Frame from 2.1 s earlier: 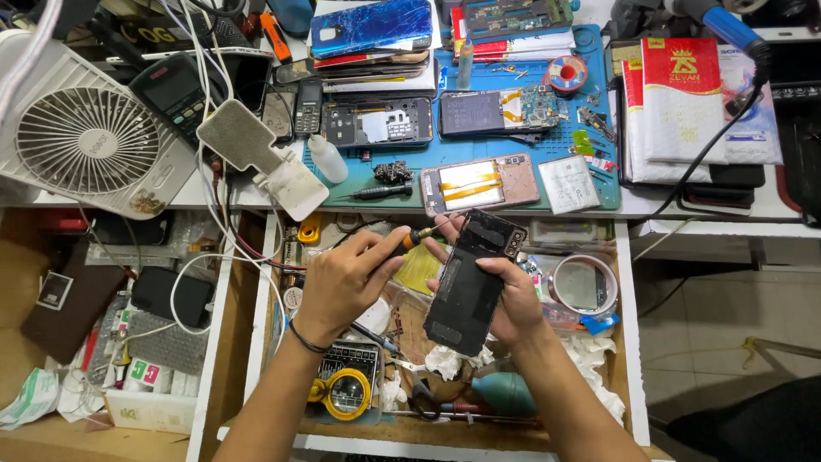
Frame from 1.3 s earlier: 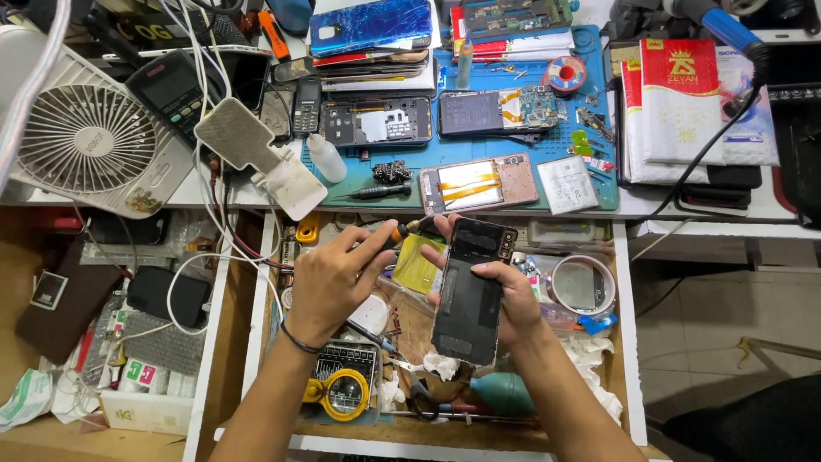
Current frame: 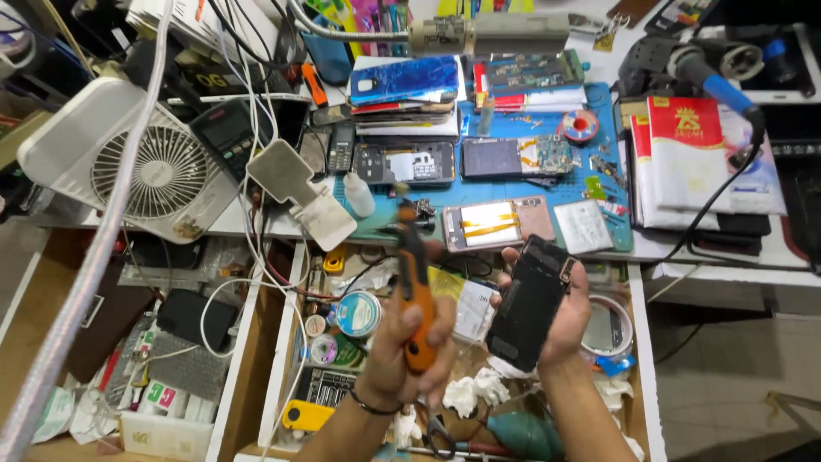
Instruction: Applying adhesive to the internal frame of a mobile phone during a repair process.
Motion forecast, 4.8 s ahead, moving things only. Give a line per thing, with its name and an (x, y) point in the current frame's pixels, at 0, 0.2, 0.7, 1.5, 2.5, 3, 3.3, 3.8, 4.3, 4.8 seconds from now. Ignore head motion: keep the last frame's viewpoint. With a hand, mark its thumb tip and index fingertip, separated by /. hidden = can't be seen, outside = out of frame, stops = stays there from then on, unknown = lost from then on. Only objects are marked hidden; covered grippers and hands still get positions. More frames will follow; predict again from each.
orange and black rotary tool: (414, 295) (439, 295) (423, 217) (446, 229) (321, 433) (342, 400) (340, 416) (330, 421) (319, 427) (305, 433)
black phone back cover: (530, 303) (531, 301) (529, 298) (529, 300) (587, 290) (541, 298) (539, 299) (539, 298) (537, 299) (527, 296)
left hand: (417, 315)/(436, 253) (433, 298)/(472, 263) (450, 265)/(452, 191) (477, 306)/(468, 199) (303, 448)/(324, 423) (319, 413)/(335, 386) (320, 416)/(345, 402) (333, 459)/(349, 448) (342, 448)/(362, 416) (488, 303)/(508, 304)
right hand: (576, 262)/(527, 235) (578, 260)/(526, 235) (572, 260)/(525, 230) (573, 262)/(524, 232) (649, 265)/(593, 220) (604, 266)/(541, 234) (601, 265)/(539, 232) (600, 263)/(538, 231) (596, 263)/(536, 233) (590, 263)/(515, 244)

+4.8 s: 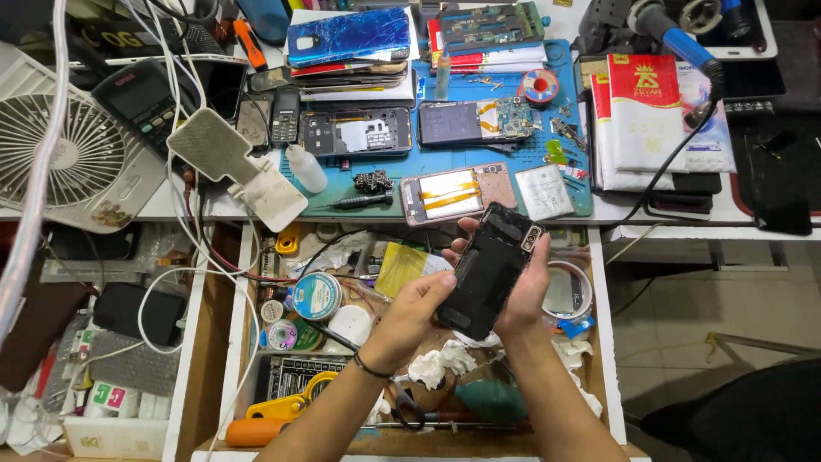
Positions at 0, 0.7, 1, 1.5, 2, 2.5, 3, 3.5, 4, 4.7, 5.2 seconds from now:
black phone back cover: (488, 271) (465, 267) (467, 281) (448, 310) (449, 311) (458, 295) (434, 281) (428, 283) (432, 277) (439, 276) (441, 277)
left hand: (449, 281)/(469, 280) (430, 277)/(449, 270) (428, 280)/(421, 258) (469, 259)/(479, 240) (471, 272)/(480, 234) (433, 273)/(422, 241) (419, 270)/(425, 253) (416, 268)/(426, 252) (408, 264)/(444, 252) (411, 261)/(451, 275) (419, 263)/(454, 277)
right hand: (549, 234)/(474, 218) (488, 240)/(471, 231) (472, 247)/(452, 238) (440, 273)/(429, 284) (441, 289)/(433, 288) (454, 259)/(452, 229) (479, 248)/(469, 225) (475, 248)/(469, 227) (481, 245)/(476, 226) stops

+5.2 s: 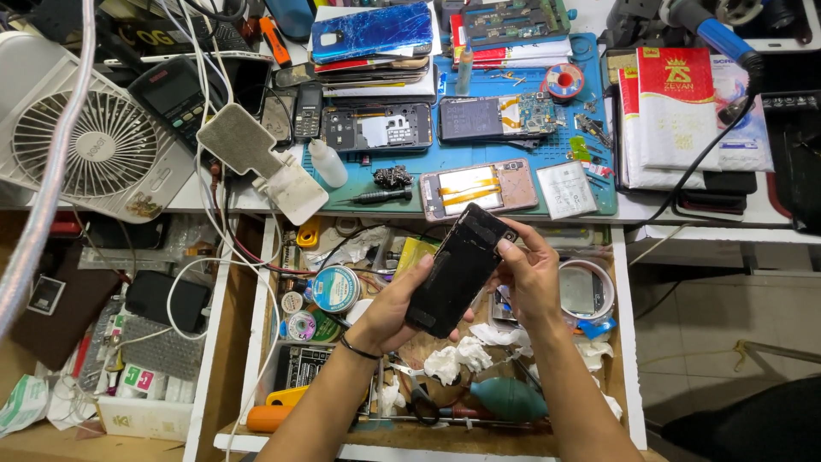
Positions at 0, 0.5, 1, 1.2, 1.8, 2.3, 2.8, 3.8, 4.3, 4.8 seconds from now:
black phone back cover: (459, 271) (462, 272) (456, 268) (455, 268) (455, 274) (445, 256) (305, 223) (580, 213) (577, 205) (577, 205)
left hand: (438, 256)/(473, 271) (437, 258)/(472, 274) (428, 252)/(468, 270) (427, 254)/(468, 271) (429, 261)/(467, 267) (410, 242)/(456, 257) (258, 241)/(313, 221) (362, 302)/(386, 271) (344, 315)/(368, 282) (354, 315)/(377, 284)
right hand: (501, 243)/(499, 222) (506, 244)/(498, 220) (509, 249)/(503, 215) (506, 249)/(503, 214) (505, 248)/(501, 215) (523, 238)/(512, 200) (492, 249)/(481, 218) (596, 244)/(578, 259) (608, 241)/(604, 263) (603, 245)/(598, 273)

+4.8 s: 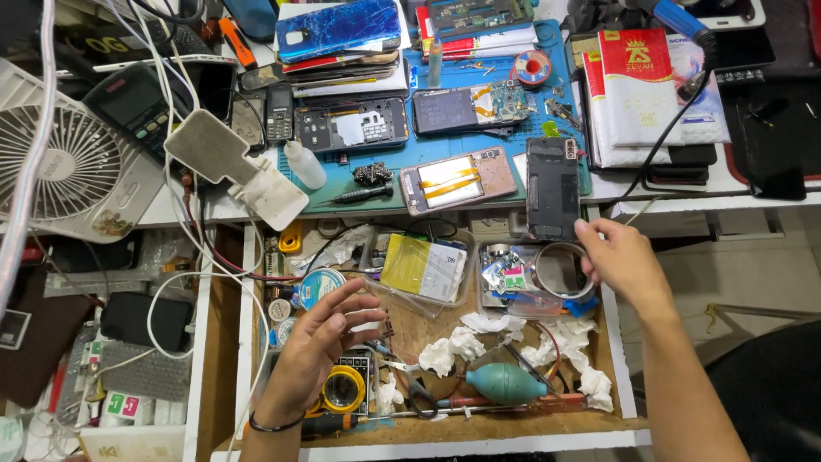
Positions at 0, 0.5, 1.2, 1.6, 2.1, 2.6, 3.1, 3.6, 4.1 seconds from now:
black phone back cover: (552, 189) (552, 189) (560, 208) (552, 172) stops
crumpled white tissue: (450, 350) (450, 350) (450, 350) (450, 350) (450, 350) (450, 350) (467, 341) (461, 336) (488, 321)
left hand: (343, 316)/(363, 282) (345, 314)/(363, 282) (353, 316)/(371, 286) (342, 321)/(361, 289) (280, 303)/(284, 263) (425, 359)/(448, 337) (449, 361)/(446, 359) (462, 333)/(471, 323) (471, 354)/(459, 323)
right hand: (580, 225)/(577, 252) (590, 213)/(595, 212) (590, 244)/(606, 239) (585, 194)/(594, 200) (531, 287)/(531, 262) (497, 347)/(489, 331) (647, 218)/(716, 142) (467, 312)/(440, 295) (507, 288)/(484, 305)

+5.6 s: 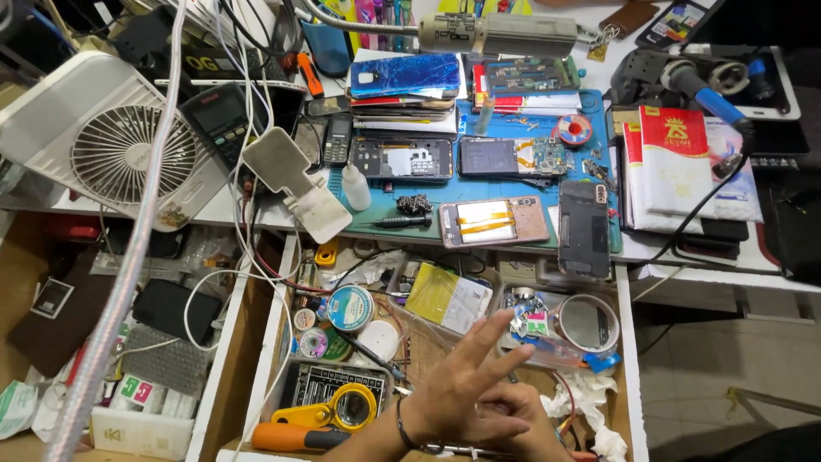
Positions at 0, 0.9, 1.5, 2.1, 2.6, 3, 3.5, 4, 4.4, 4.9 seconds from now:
crumpled white tissue: hidden (583, 416) (552, 416) (552, 416) (552, 416) (552, 416) (552, 416) (552, 416) hidden hidden
clear plastic box with yellow and white label: (448, 299) (448, 299) (448, 299) (448, 299) (448, 299) (448, 299) (456, 299) (472, 341) (550, 382) (539, 386)
yellow folding magnifier: (348, 407) (348, 407) (348, 407) (332, 387) stops
clear plastic tray of small tools: (403, 281) (403, 281) (403, 281) (403, 281) (403, 281) (403, 281) (403, 281) (403, 281) (403, 281) (443, 296)
left hand: (529, 425)/(529, 348) (462, 428)/(484, 377) (319, 379)/(324, 338) (306, 394)/(310, 395) (404, 349)/(405, 319) (426, 293)/(414, 255) (441, 303)/(418, 277) (444, 340)/(442, 317) (536, 393)/(520, 350) (432, 332)/(435, 328)
right hand: (474, 419)/(471, 410) (604, 416)/(592, 401) (586, 405)/(585, 333) (580, 396)/(597, 316) (530, 382)/(551, 315) (544, 384)/(566, 316) (558, 387)/(579, 317) (588, 373)/(618, 305) (558, 375)/(574, 309) (537, 370)/(548, 307)

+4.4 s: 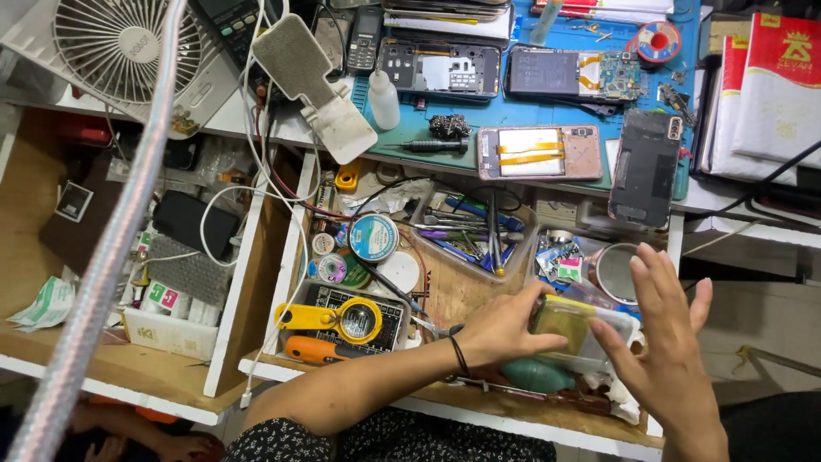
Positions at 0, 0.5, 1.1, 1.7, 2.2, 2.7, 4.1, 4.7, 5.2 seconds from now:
round blue-lidded tin: (372, 237) (372, 237) (372, 237) (373, 238) (339, 218) (367, 232) stops
left hand: (567, 343)/(552, 298) (458, 270)/(462, 266) (489, 272)/(474, 247) (397, 265)/(379, 205) (357, 234)/(347, 193) (392, 260)/(382, 198) (374, 307)/(376, 273) (388, 310)/(389, 282) (363, 294)/(362, 270)
right hand: (596, 330)/(634, 264) (572, 321)/(600, 258) (591, 327)/(621, 262) (594, 298)/(651, 259) (606, 291)/(643, 265) (616, 294)/(651, 267) (624, 293)/(660, 267) (615, 277)/(643, 238) (607, 276)/(631, 241)

